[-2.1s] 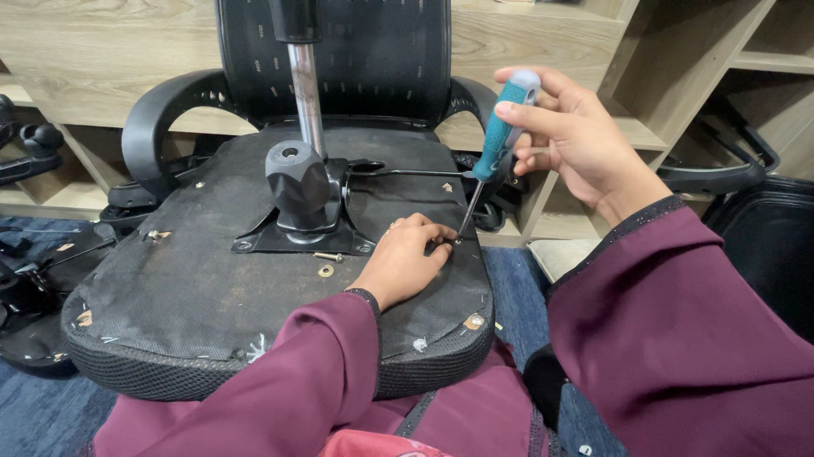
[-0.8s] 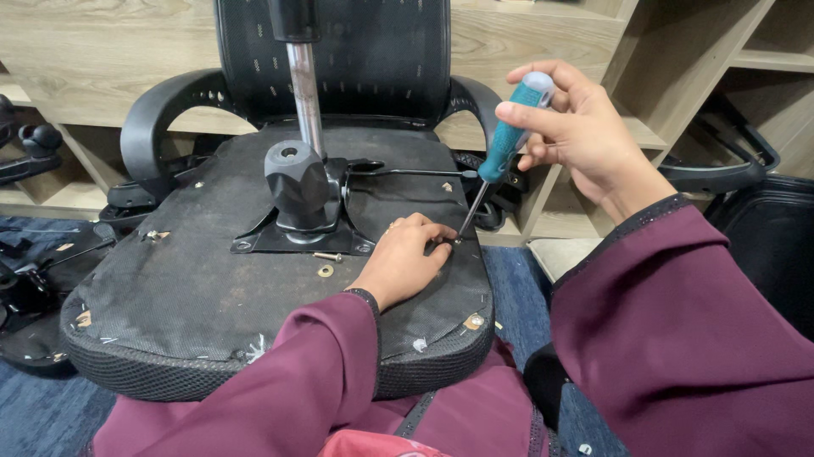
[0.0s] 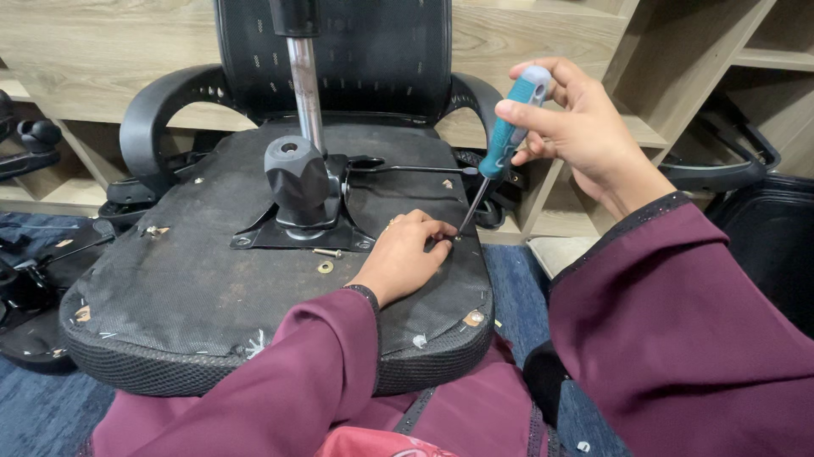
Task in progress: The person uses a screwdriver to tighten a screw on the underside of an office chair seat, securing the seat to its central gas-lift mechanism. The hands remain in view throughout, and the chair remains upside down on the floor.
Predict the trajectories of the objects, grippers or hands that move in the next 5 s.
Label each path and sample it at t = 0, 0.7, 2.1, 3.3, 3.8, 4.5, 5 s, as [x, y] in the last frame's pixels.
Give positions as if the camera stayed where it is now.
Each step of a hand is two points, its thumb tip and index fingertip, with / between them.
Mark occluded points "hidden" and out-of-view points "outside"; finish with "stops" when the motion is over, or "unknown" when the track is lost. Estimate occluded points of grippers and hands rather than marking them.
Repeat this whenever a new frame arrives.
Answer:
left hand: [445, 246]/[452, 235] [446, 247]/[452, 235] [446, 248]/[452, 236] [447, 246]/[452, 235] [445, 246]/[452, 233] [447, 248]/[452, 237] [444, 247]/[435, 216]
right hand: [506, 108]/[511, 72] [513, 107]/[507, 54] [513, 108]/[515, 79] [508, 107]/[505, 84] [512, 104]/[506, 71] [525, 108]/[510, 69] [521, 101]/[513, 68]

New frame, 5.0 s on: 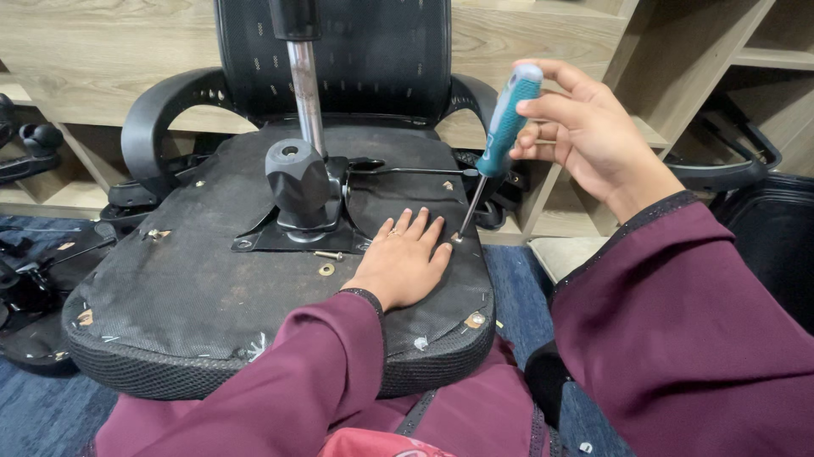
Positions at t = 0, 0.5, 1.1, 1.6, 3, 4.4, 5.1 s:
left hand: [445, 248]/[436, 217] [445, 248]/[436, 216] [445, 248]/[436, 216] [445, 248]/[436, 217] [446, 249]/[436, 218] [448, 249]/[457, 230] [447, 249]/[455, 230]
right hand: [522, 103]/[514, 69] [512, 104]/[514, 73] [532, 104]/[520, 67] [526, 107]/[521, 73] [512, 118]/[515, 85] [532, 110]/[516, 86] [521, 112]/[519, 80]

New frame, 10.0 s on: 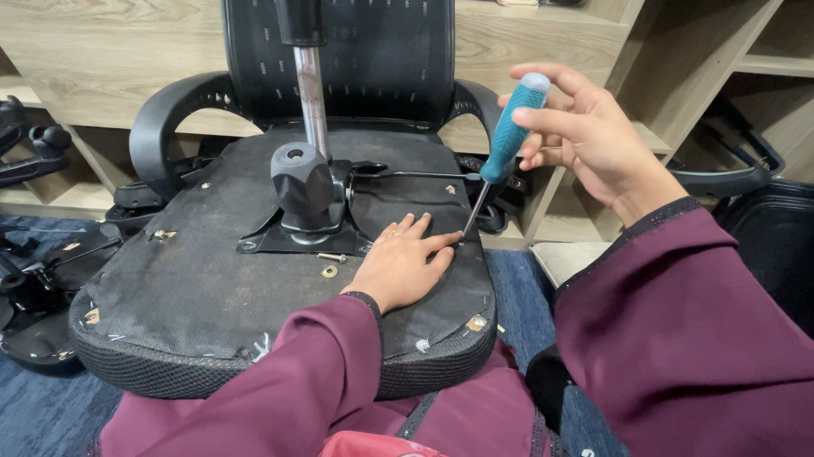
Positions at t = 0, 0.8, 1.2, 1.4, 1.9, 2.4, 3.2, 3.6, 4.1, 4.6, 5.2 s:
right hand: [520, 119]/[514, 78] [514, 118]/[513, 92] [522, 112]/[515, 89] [520, 113]/[518, 86] [519, 110]/[526, 83] [523, 116]/[514, 78] [528, 115]/[521, 72] [526, 117]/[515, 79] [518, 117]/[513, 91] [521, 121]/[512, 88] [514, 116]/[523, 101]

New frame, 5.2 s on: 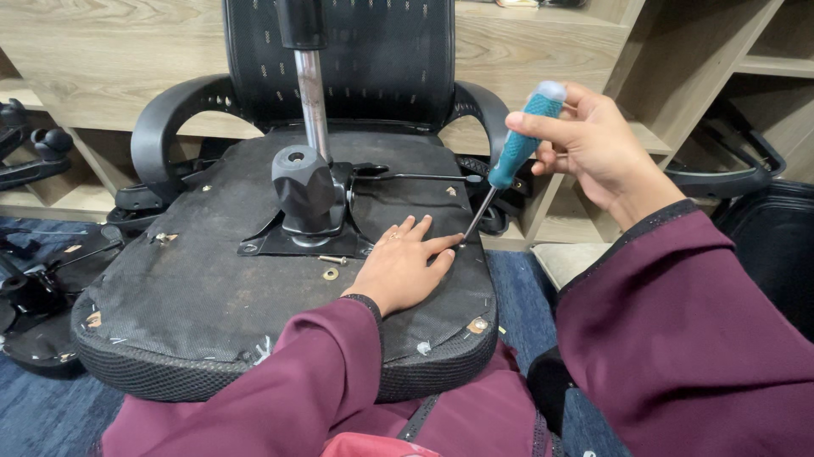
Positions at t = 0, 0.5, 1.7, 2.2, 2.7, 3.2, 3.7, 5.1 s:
right hand: [515, 119]/[524, 104] [519, 122]/[525, 95] [522, 116]/[528, 83] [530, 118]/[522, 82] stops

